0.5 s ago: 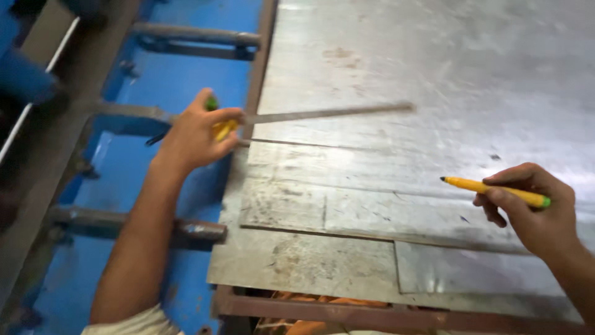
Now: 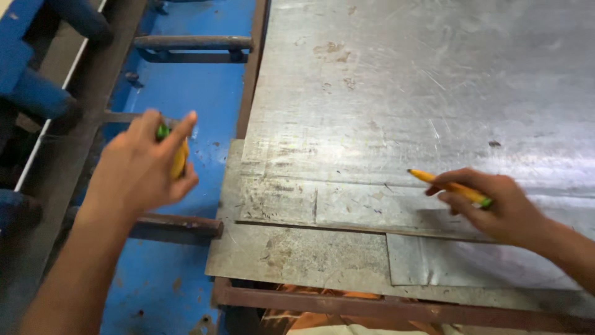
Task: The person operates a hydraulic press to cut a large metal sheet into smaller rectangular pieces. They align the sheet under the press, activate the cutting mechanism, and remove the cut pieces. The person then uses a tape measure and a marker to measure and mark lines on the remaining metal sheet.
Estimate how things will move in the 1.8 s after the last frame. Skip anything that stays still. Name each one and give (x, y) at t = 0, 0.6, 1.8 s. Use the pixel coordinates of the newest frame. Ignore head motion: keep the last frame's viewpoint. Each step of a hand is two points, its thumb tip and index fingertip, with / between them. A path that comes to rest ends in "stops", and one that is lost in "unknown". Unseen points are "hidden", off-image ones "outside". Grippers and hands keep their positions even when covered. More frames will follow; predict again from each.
yellow tape measure: (175, 154) (118, 285) (66, 334)
yellow marker with green end: (451, 188) (248, 257) (183, 289)
green marker cap: (162, 132) hidden (147, 316)
left hand: (189, 172)/(191, 121) (147, 307)/(125, 273) (158, 324)/(137, 306)
right hand: (442, 203)/(431, 186) (250, 274)/(232, 263) (185, 297)/(179, 288)

